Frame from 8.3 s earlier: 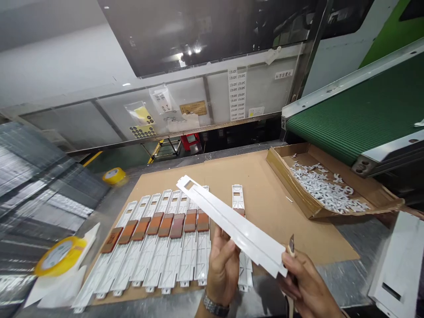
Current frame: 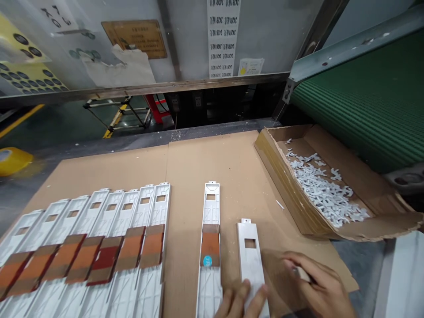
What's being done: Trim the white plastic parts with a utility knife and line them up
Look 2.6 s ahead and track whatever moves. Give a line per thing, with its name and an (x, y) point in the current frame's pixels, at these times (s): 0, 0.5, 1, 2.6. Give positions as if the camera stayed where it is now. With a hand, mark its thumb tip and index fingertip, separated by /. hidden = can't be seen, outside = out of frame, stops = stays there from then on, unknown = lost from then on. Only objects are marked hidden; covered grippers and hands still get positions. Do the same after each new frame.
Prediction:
long white plastic part: hidden (291, 301) (263, 294) outside
utility knife: (305, 275) (321, 287) (337, 300) outside

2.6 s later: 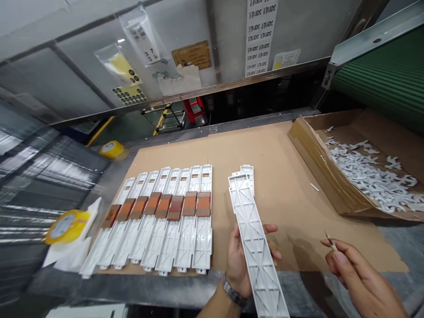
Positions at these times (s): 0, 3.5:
long white plastic part: (256, 250) (240, 234)
utility knife: (338, 255) (312, 241)
left hand: (239, 222)/(277, 229) (228, 248)/(234, 234)
right hand: (331, 253)/(321, 244) (258, 275)/(232, 235)

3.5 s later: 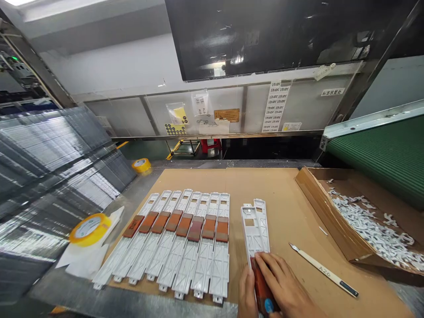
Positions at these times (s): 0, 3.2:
long white plastic part: (258, 261) (240, 237)
long white plastic part: (264, 225) (246, 277)
brown block with blue sticker: (264, 287) (240, 228)
left hand: (249, 271)/(251, 263) (234, 254)/(234, 242)
right hand: (278, 303)/(253, 259) (271, 305)/(260, 295)

